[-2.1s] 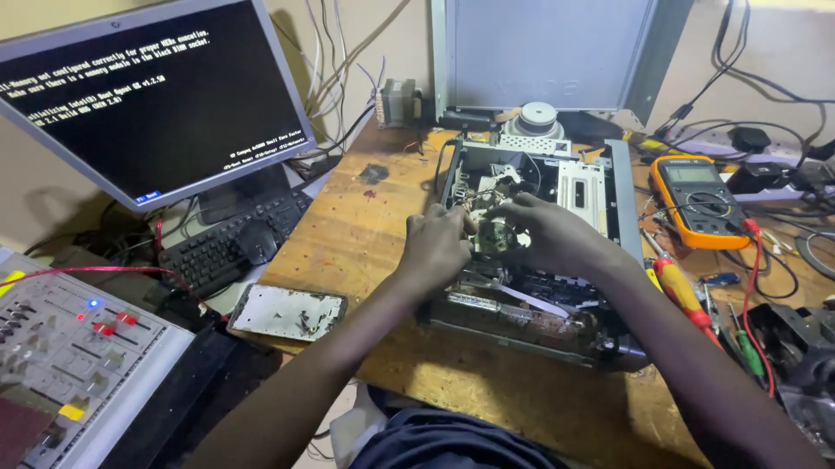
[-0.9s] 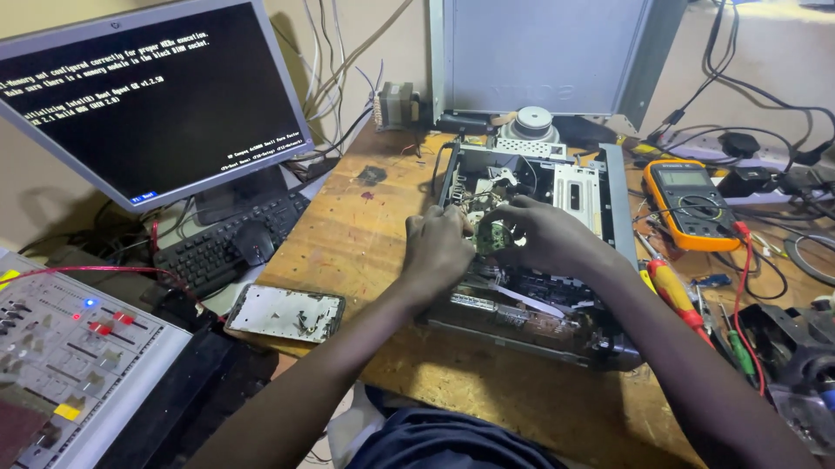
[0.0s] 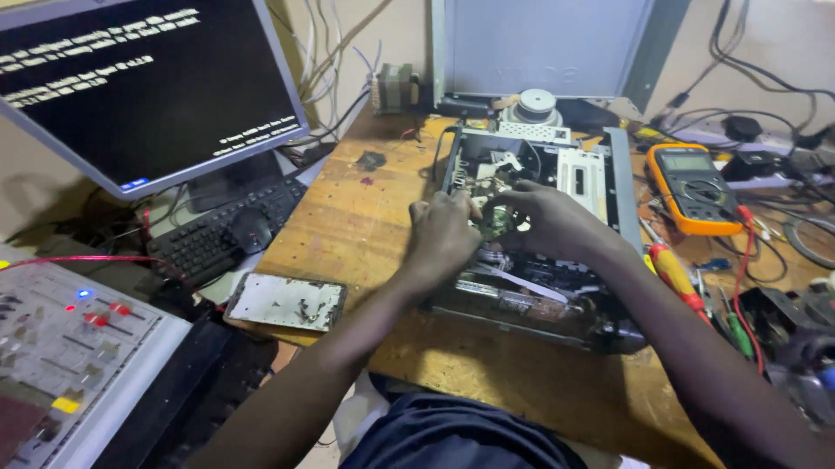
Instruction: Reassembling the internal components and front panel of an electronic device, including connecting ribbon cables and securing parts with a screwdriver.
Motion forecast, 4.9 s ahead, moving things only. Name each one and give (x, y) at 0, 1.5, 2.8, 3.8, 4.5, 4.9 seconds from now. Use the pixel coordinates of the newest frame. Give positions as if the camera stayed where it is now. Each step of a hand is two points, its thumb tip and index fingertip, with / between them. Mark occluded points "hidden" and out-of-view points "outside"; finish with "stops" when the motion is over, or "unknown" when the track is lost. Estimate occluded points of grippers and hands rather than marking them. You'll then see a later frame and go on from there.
left hand: (463, 235)/(475, 229) (467, 241)/(464, 235) (475, 241)/(468, 229) (488, 187)/(491, 184) (492, 187)/(492, 179) (482, 191)/(488, 181)
right hand: (498, 243)/(486, 205) (489, 243)/(483, 206) (493, 242)/(487, 206) (534, 181)/(529, 178) (558, 177)/(549, 170) (562, 176)/(554, 166)

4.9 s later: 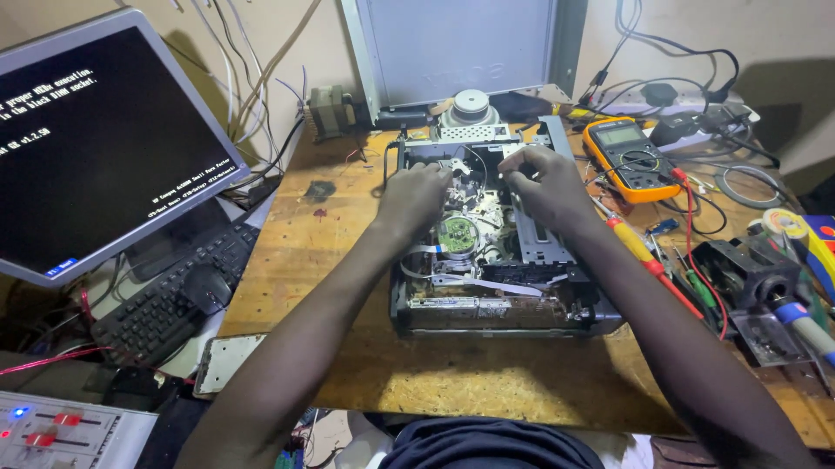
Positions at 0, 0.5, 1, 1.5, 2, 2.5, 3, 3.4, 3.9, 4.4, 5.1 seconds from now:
small black plastic component: (502, 175) (502, 171) (507, 173) (507, 175) (505, 169) (504, 153) (502, 155) stops
left hand: (438, 201)/(442, 190) (482, 191)/(485, 182) (476, 201)/(474, 189) (476, 208)/(472, 198) (504, 172)/(502, 172) (493, 140)/(513, 148) (489, 143)/(489, 168) (483, 139)/(482, 158) (483, 140)/(481, 157) (484, 139)/(485, 157) (478, 137)/(485, 151)
right hand: (511, 177)/(502, 168) (514, 174)/(504, 169) (514, 174)/(506, 170) (516, 175)/(507, 167) (513, 177)/(503, 169) (505, 163)/(510, 139) (507, 161)/(512, 145) (507, 161)/(508, 148) (507, 161)/(509, 152) (506, 163)/(508, 159) (503, 165)/(510, 164)

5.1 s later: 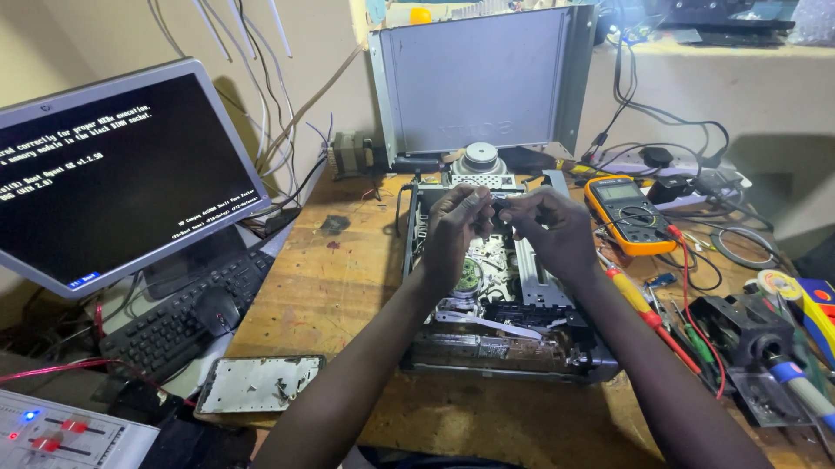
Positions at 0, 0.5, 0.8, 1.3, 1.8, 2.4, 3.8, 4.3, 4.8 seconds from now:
small black plastic component: (500, 203) (500, 203) (501, 204) (502, 205) (505, 206) (504, 206) (550, 183) (591, 174) (593, 170)
left hand: (484, 186)/(489, 198) (484, 191)/(490, 198) (488, 194)/(493, 200) (489, 197)/(498, 204) (492, 198)/(501, 201) (499, 191)/(504, 207) (531, 160)/(553, 162) (570, 168)/(575, 149) (577, 173)/(575, 154)
right hand: (505, 212)/(511, 212) (505, 211)/(510, 209) (501, 215)/(506, 197) (503, 212)/(499, 216) (503, 216)/(507, 215) (500, 216)/(509, 213) (537, 194)/(573, 197) (578, 189)/(604, 169) (588, 196)/(597, 170)

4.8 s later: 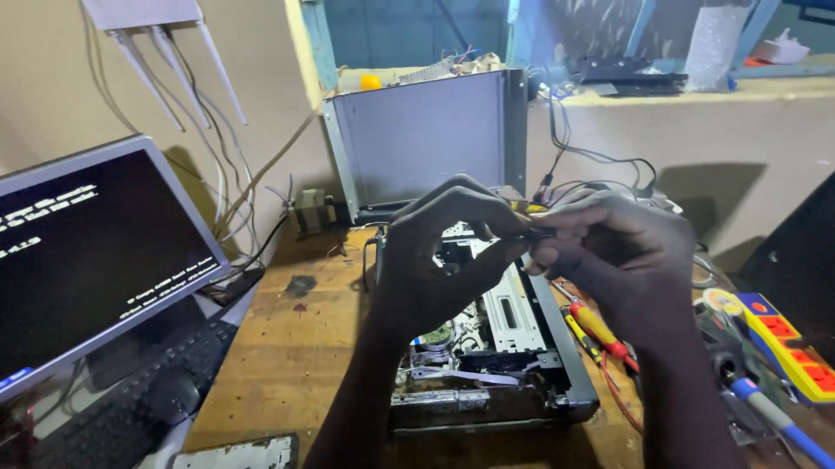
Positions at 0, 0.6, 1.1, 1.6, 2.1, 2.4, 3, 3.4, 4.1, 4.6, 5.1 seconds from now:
small black plastic component: (539, 236) (528, 244) (530, 245) (534, 240) (533, 239) (531, 242) (540, 234) (535, 235) (467, 231) (453, 247) (454, 247)
left hand: (524, 243)/(520, 226) (513, 252)/(508, 226) (516, 244)/(518, 228) (512, 245)/(508, 228) (512, 243)/(506, 228) (515, 243)/(511, 226) (518, 245)/(512, 231) (517, 246)/(510, 228) (453, 238)/(456, 228) (411, 282)/(407, 271) (376, 244)/(351, 229)
right hand: (539, 257)/(543, 232) (543, 250)/(537, 235) (552, 252)/(534, 262) (568, 250)/(545, 232) (551, 256)/(552, 227) (546, 262)/(554, 228) (552, 248)/(555, 227) (544, 250)/(546, 219) (478, 228)/(476, 223) (465, 249)/(459, 246) (467, 251)/(463, 247)

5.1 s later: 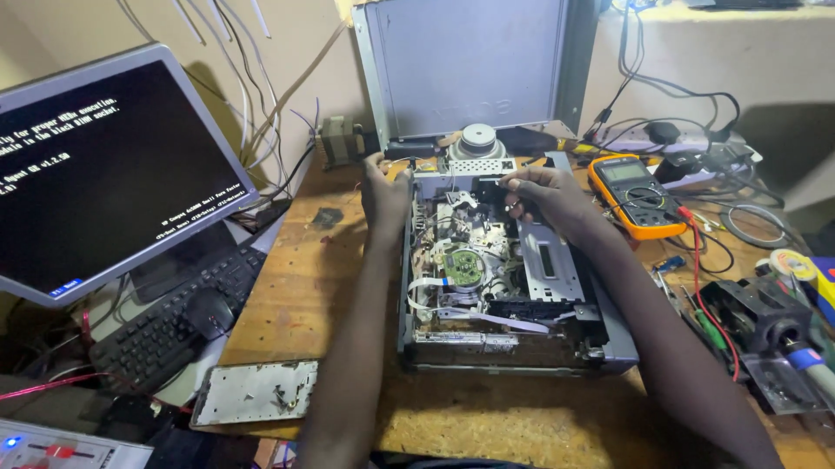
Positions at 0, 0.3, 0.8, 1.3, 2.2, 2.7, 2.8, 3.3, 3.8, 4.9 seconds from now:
small black plastic component: (493, 181) (495, 182) (489, 192) (485, 192) (482, 189) (482, 190) (481, 192) (486, 196) (486, 196) (473, 189)
left hand: (407, 173)/(381, 156) (407, 160)/(409, 154) (478, 197)/(479, 181) (476, 194)/(471, 178) (472, 189)/(467, 172) (472, 188)/(470, 174) (474, 188)/(471, 173) (474, 187)/(471, 171) (475, 187)/(473, 174) (466, 178)/(466, 166)
right hand: (508, 185)/(502, 182) (510, 187)/(504, 182) (500, 195)/(491, 182) (497, 193)/(491, 186) (488, 196)/(485, 192) (490, 192)/(481, 186) (490, 191)/(479, 188) (497, 188)/(482, 187) (498, 190)/(483, 187) (481, 193)/(478, 185)

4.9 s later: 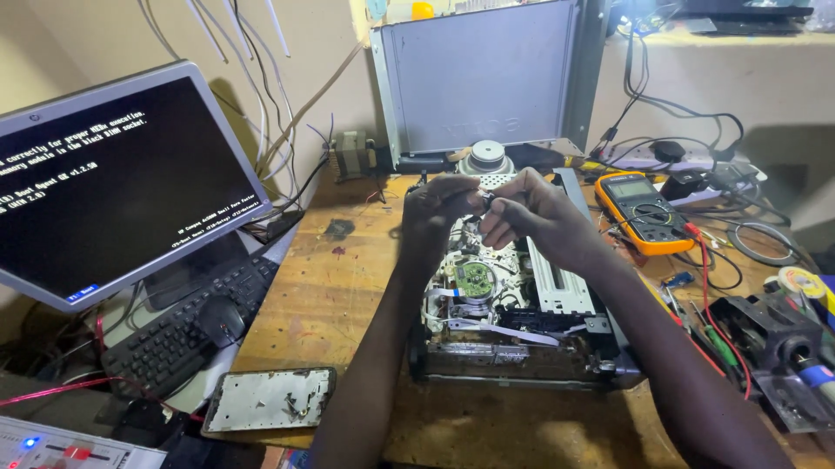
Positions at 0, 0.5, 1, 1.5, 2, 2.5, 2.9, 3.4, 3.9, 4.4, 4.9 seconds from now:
small black plastic component: (485, 202) (487, 201) (486, 199) (483, 199) (484, 198) (490, 197) (499, 206) (509, 218) (530, 205) (552, 191) (557, 194)
left hand: (479, 191)/(479, 180) (478, 189)/(482, 178) (475, 194)/(478, 185) (473, 193)/(473, 185) (475, 199)/(474, 193) (478, 199)/(480, 187) (491, 202)/(494, 203) (503, 217)/(504, 218) (520, 218)/(533, 200) (510, 213)/(518, 215) (493, 230)/(495, 228)
right hand: (494, 206)/(490, 198) (494, 202)/(494, 192) (494, 204)/(496, 192) (488, 207)/(494, 200) (493, 207)/(497, 199) (495, 204)/(491, 195) (504, 201)/(502, 194) (516, 214)/(510, 212) (537, 215)/(531, 201) (555, 194)/(548, 182) (562, 196)/(560, 190)

